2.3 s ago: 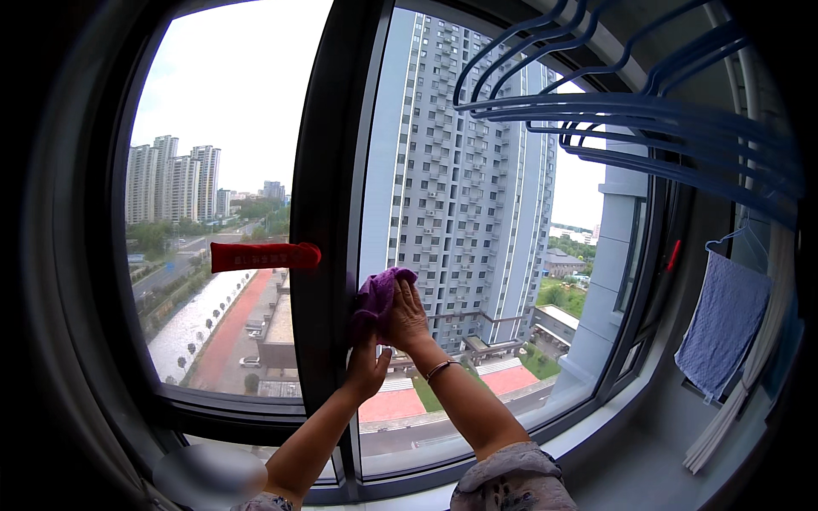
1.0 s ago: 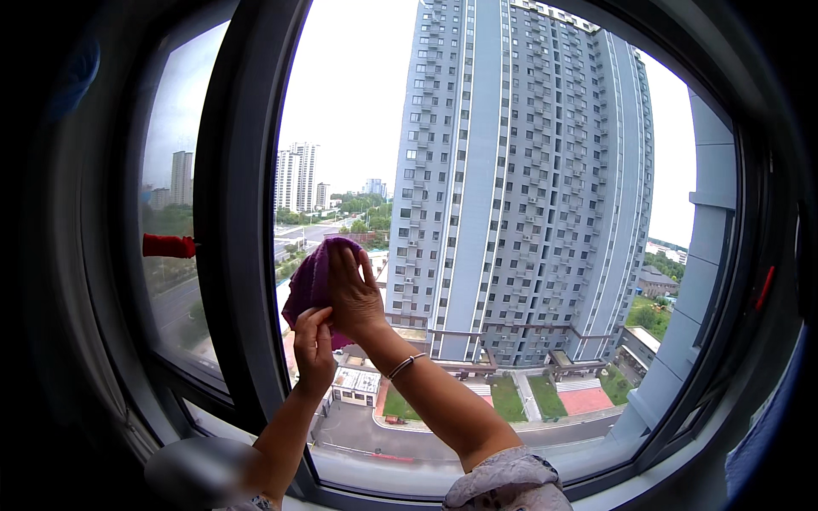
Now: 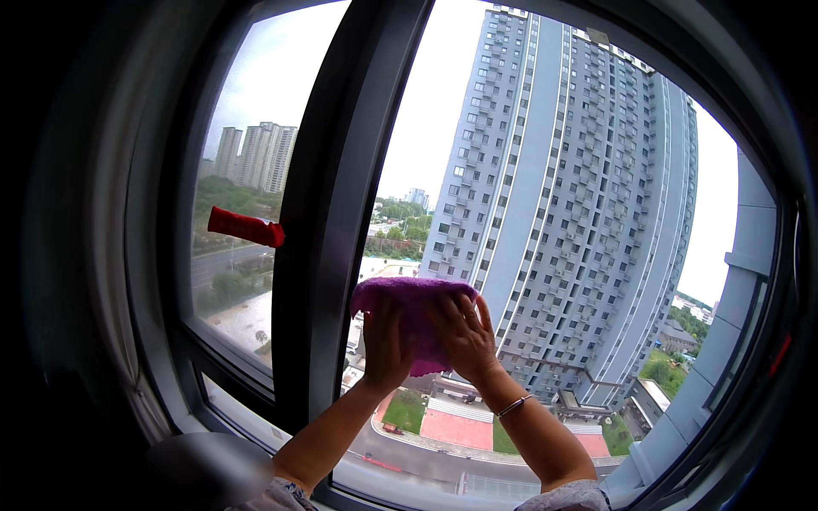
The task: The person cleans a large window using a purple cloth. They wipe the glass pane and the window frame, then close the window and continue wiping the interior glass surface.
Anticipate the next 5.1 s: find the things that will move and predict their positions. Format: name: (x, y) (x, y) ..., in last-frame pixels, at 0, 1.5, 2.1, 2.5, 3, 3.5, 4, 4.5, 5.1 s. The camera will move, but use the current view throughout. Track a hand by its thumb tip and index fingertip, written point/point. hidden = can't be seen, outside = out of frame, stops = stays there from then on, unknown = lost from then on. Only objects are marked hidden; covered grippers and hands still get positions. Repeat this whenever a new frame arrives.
purple cloth: (417, 319) (443, 350) (546, 213) (564, 211) (497, 439) (615, 230) (574, 355) (554, 425) (677, 220)
left hand: (406, 329)/(394, 303) (442, 376)/(443, 340) (544, 223)/(541, 187) (562, 217)/(552, 190) (496, 454)/(498, 431) (614, 241)/(611, 204) (574, 375)/(584, 350) (548, 442)/(560, 422) (675, 224)/(674, 197)
right hand: (437, 335)/(432, 309) (453, 373)/(467, 346) (554, 243)/(576, 200) (571, 232)/(590, 189) (508, 455)/(513, 438) (624, 253)/(641, 217) (572, 379)/(591, 352) (553, 444)/(574, 418) (683, 239)/(695, 207)

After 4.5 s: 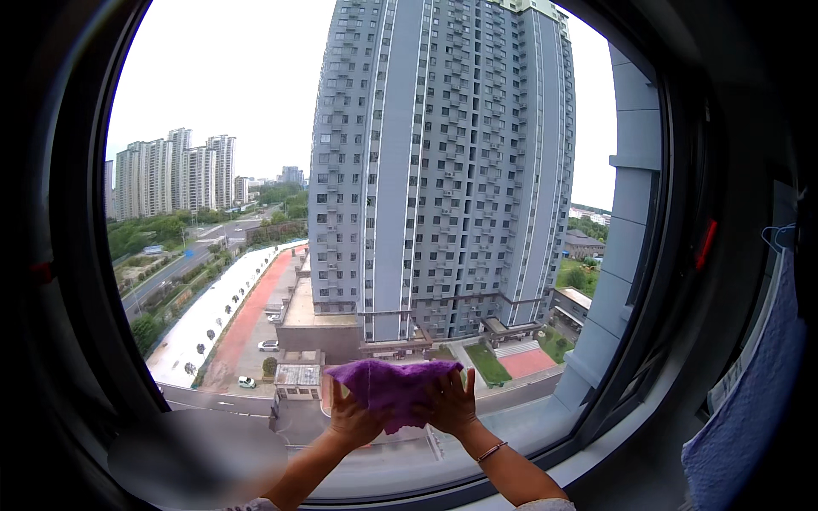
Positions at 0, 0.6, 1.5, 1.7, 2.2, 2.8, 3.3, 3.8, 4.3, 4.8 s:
purple cloth: (395, 388) (465, 101) (445, 367) (507, 178) (518, 196) (474, 427) (572, 126) (533, 336) (550, 333) (616, 129)
left hand: (393, 410)/(397, 385) (457, 105)/(453, 74) (446, 398)/(446, 370) (500, 192)/(495, 159) (511, 211)/(509, 172) (486, 437)/(483, 422) (571, 129)/(566, 96) (531, 366)/(535, 338) (552, 353)/(549, 327) (617, 122)/(611, 105)
right hand: (408, 408)/(419, 375) (483, 123)/(495, 79) (470, 378)/(474, 356) (528, 199)/(537, 158) (531, 228)/(543, 182) (492, 435)/(490, 421) (580, 138)/(591, 103) (540, 352)/(550, 325) (556, 349)/(571, 320) (617, 132)/(625, 104)

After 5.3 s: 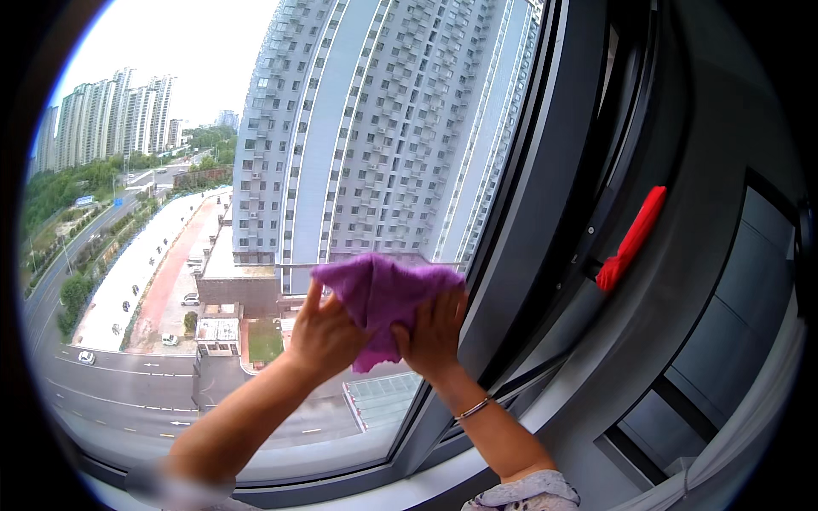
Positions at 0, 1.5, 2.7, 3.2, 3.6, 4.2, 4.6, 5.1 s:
purple cloth: (386, 299) (401, 355) (366, 445) (366, 429) (371, 426) (314, 450) (348, 452) (369, 459)
left hand: (373, 326)/(380, 298) (380, 380)/(393, 366) (351, 464)/(354, 456) (339, 452)/(333, 432) (257, 477)/(248, 452) outside/(226, 481) (206, 506)/(191, 475) outside/(206, 506)
right hand: (387, 326)/(421, 289) (393, 374)/(413, 342) (366, 453)/(387, 431) (358, 431)/(394, 416) (362, 422)/(396, 408) (312, 443)/(346, 443) (345, 441)/(365, 438) (378, 448)/(380, 447)

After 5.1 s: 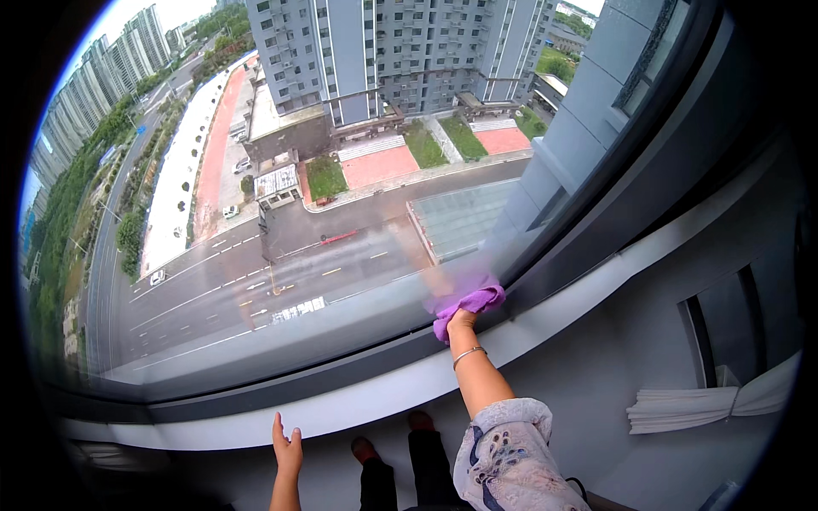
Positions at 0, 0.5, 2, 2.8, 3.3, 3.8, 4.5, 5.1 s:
purple cloth: (467, 305) (451, 315) (310, 343) (283, 365) (242, 358) (306, 377) (334, 375) (459, 342)
left hand: (296, 433)/(277, 413) (279, 424)/(259, 412) (285, 419)/(261, 410) (276, 385)/(255, 371) (236, 367)/(209, 355) (301, 390)/(283, 380) (323, 402)/(310, 379) (447, 370)/(443, 344)
right hand: (480, 291)/(479, 288) (463, 303)/(460, 299) (305, 364)/(297, 350) (312, 366)/(284, 365) (278, 362)/(249, 360) (330, 387)/(314, 375) (358, 383)/(349, 366) (478, 339)/(486, 317)

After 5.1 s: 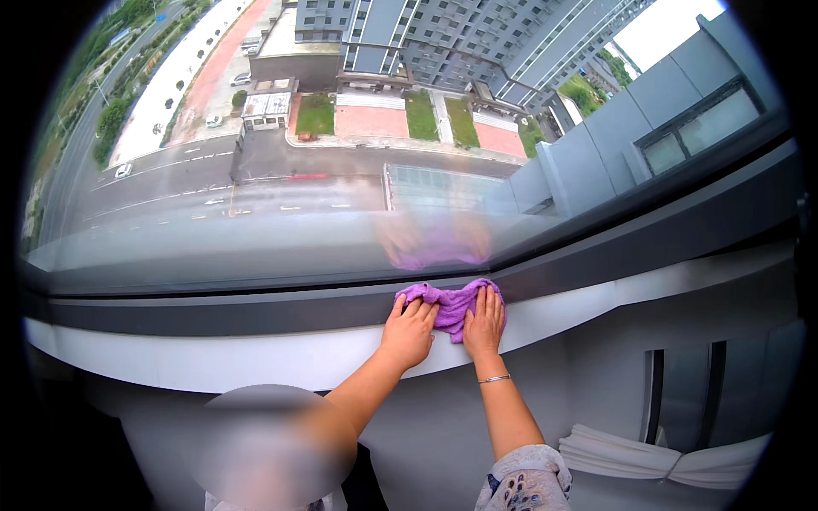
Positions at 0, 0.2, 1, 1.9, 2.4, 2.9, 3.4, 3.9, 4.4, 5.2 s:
purple cloth: (451, 305) (455, 301) (363, 355) (423, 328) (230, 318) (153, 340) (248, 353) (284, 357) (205, 362) (195, 396)
left hand: (431, 335)/(435, 302) (438, 321)/(445, 289) (340, 389)/(330, 354) (403, 362)/(391, 327) (213, 340)/(196, 306) (147, 363)/(132, 343) (244, 378)/(224, 346) (250, 390)/(228, 350) (173, 368)/(164, 349) (153, 402)/(148, 393)
right hand: (469, 309)/(486, 286) (467, 309)/(482, 283) (375, 362)/(389, 334) (442, 322)/(469, 300) (241, 305)/(276, 289) (152, 349)/(149, 314) (255, 374)/(257, 349) (315, 366)/(333, 339) (254, 349)/(269, 330) (257, 400)/(262, 398)

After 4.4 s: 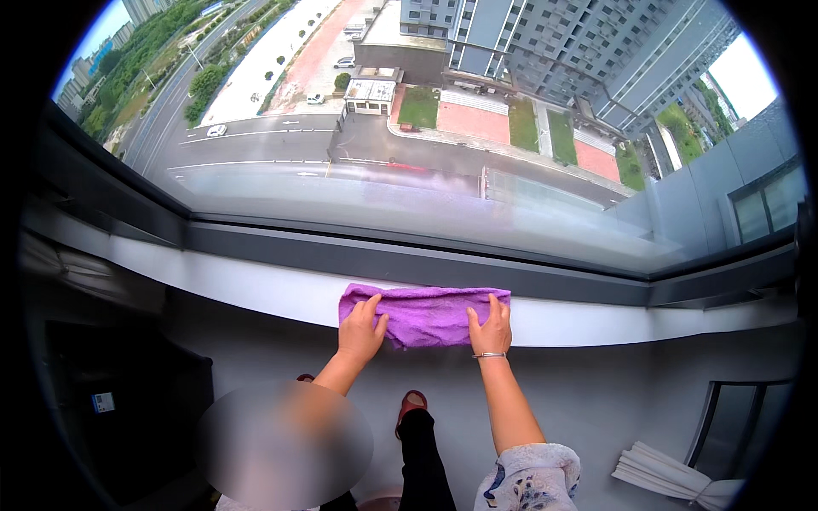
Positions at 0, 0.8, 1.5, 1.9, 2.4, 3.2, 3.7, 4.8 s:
purple cloth: (424, 314) (407, 346) (340, 299) (257, 280) (248, 284) (253, 291) (244, 294) (140, 178)
left hand: (384, 316)/(376, 297) (343, 348)/(342, 339) (329, 317)/(320, 285) (248, 292)/(240, 264) (243, 301)/(231, 275) (250, 305)/(240, 279) (234, 308)/(229, 288) (102, 194)/(102, 179)
right hand: (477, 309)/(496, 295) (474, 354)/(481, 352) (358, 320)/(383, 291) (269, 297)/(290, 271) (263, 309)/(278, 280) (275, 306)/(276, 281) (268, 313)/(268, 292) (216, 188)/(214, 166)

